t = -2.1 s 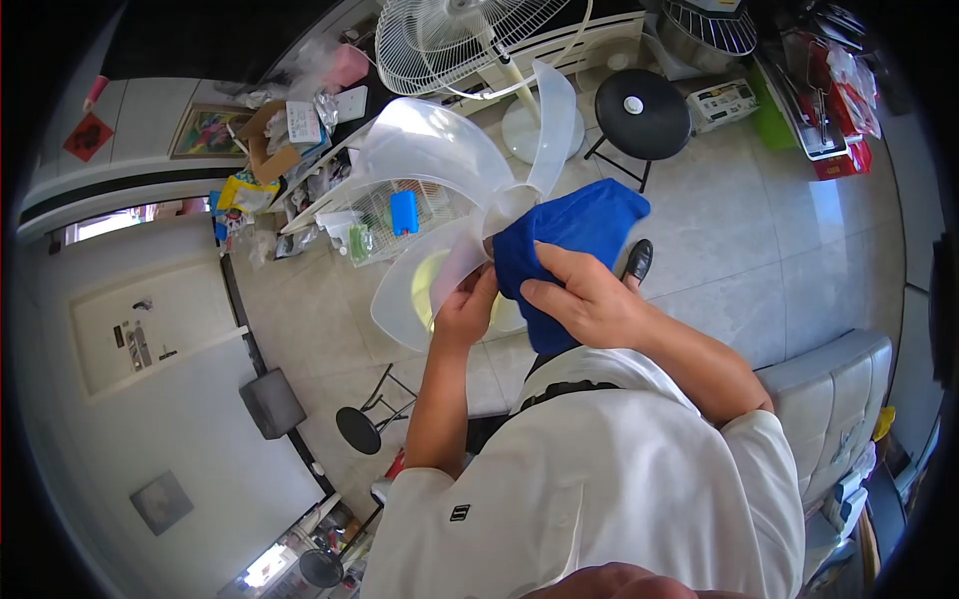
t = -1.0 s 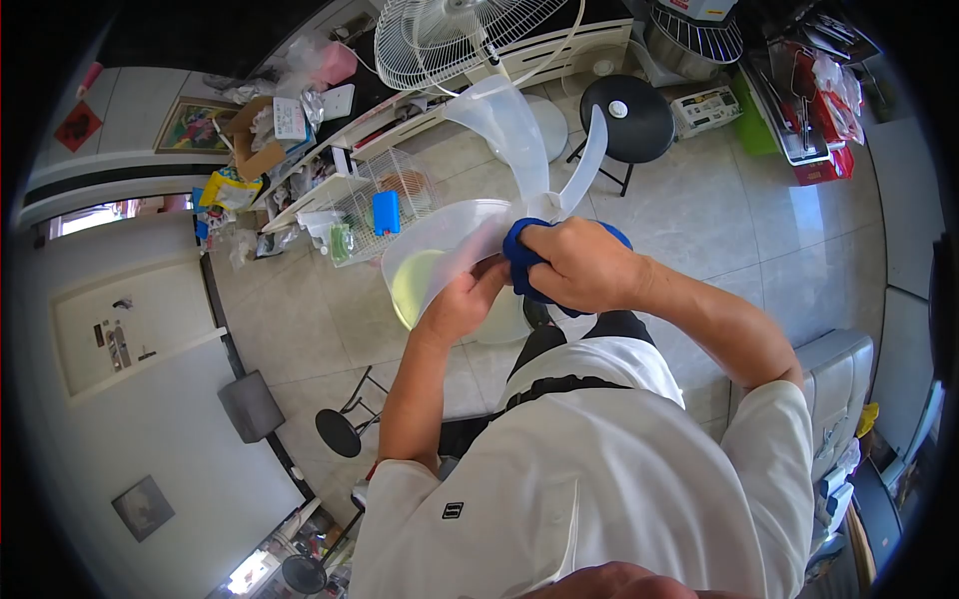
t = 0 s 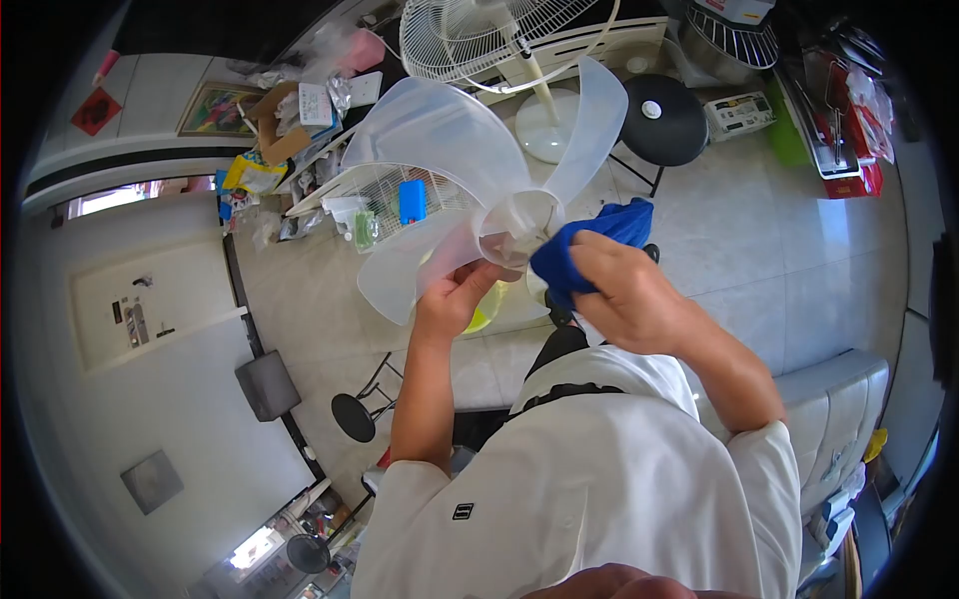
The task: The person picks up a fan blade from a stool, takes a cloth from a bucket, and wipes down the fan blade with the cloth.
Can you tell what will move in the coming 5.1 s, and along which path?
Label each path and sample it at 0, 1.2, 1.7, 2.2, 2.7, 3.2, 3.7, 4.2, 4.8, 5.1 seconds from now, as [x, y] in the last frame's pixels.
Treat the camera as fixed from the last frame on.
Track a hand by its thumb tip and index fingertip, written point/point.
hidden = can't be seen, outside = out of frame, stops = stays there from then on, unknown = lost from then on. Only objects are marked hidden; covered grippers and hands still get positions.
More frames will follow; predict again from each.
translucent plastic fan blade: [517, 229] [540, 222] [506, 217] [473, 202] [534, 228] [529, 217] [554, 221] [557, 221] [537, 214] [555, 211]
blue cloth: [581, 247] [565, 241] [608, 261] [702, 207] [559, 246] [597, 258] [594, 241] [585, 233] [559, 244] [599, 248]
left hand: [496, 268]/[498, 234] [529, 274]/[527, 241] [478, 239]/[491, 225] [448, 235]/[456, 206] [495, 265]/[501, 220] [497, 252]/[497, 208] [522, 260]/[523, 225] [539, 256]/[544, 239] [526, 247]/[532, 230] [524, 240]/[527, 218]
right hand: [590, 293]/[570, 272] [557, 288]/[558, 268] [615, 252]/[585, 241] [727, 214]/[694, 172] [588, 270]/[575, 255] [596, 249]/[572, 239] [573, 278]/[567, 263] [586, 270]/[580, 261] [580, 275]/[574, 256] [579, 274]/[579, 256]

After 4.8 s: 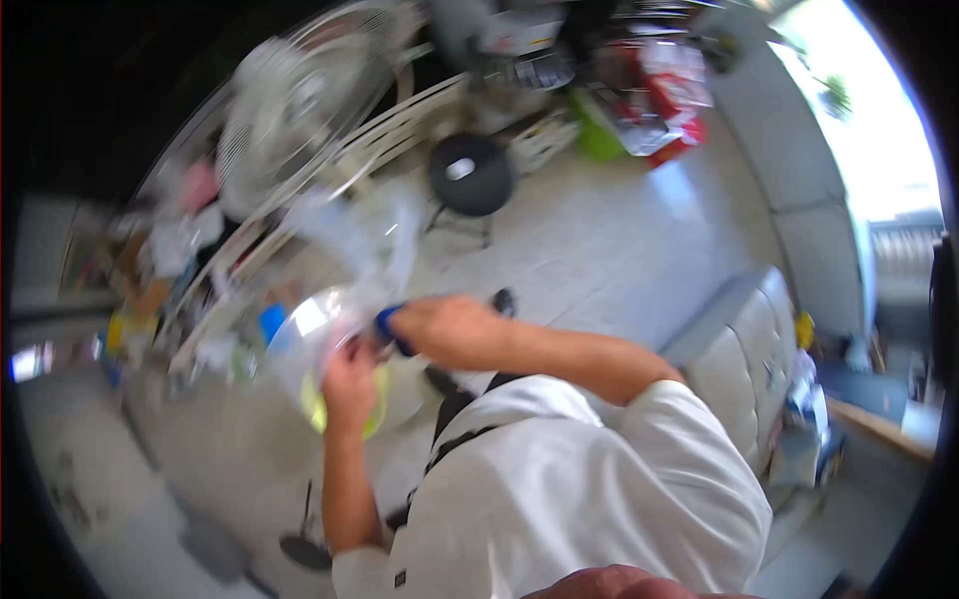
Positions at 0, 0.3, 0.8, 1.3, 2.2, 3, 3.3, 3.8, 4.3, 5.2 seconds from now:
translucent plastic fan blade: [367, 307] [381, 299] [367, 290] [392, 334] [392, 325] [386, 356] [390, 366] [387, 364] [377, 346] [361, 336]
blue cloth: [391, 326] [428, 316] [455, 330] [399, 293] [431, 309] [397, 344] [425, 358] [401, 356] [407, 361] [419, 333]
left hand: [367, 339]/[368, 322] [364, 333]/[361, 313] [349, 322]/[353, 312] [376, 353]/[386, 338] [358, 351]/[379, 322] [387, 375]/[385, 367] [380, 378]/[373, 374] [373, 387]/[374, 373] [375, 370]/[360, 346] [353, 359]/[355, 335]
right hand: [419, 345]/[407, 331] [420, 345]/[414, 330] [450, 331]/[451, 317] [414, 312]/[418, 293] [417, 296]/[434, 285] [427, 343]/[415, 340] [431, 351]/[426, 342] [430, 351]/[416, 347] [399, 349]/[397, 346] [418, 324]/[404, 325]

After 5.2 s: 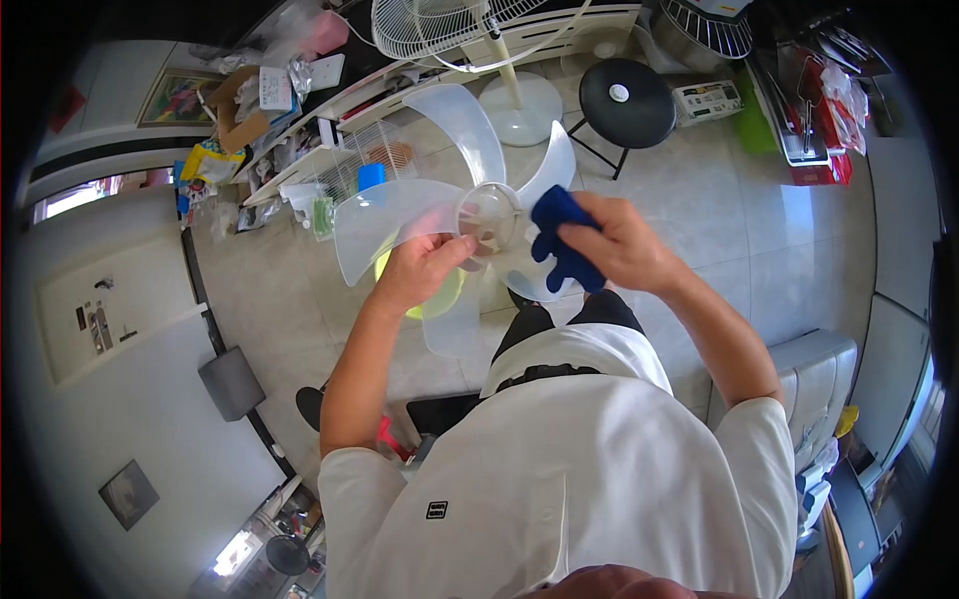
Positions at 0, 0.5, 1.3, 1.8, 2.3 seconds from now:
translucent plastic fan blade: [490, 219] [511, 228] [521, 223] [523, 219] [534, 223]
blue cloth: [563, 240] [550, 257] [553, 232] [556, 233] [562, 234]
left hand: [473, 241]/[482, 216] [496, 260]/[495, 225] [505, 254]/[505, 217] [507, 250]/[505, 230] [522, 253]/[515, 230]
right hand: [568, 229]/[548, 224] [552, 230]/[527, 217] [566, 257]/[558, 238] [558, 274]/[539, 251] [549, 281]/[550, 267]

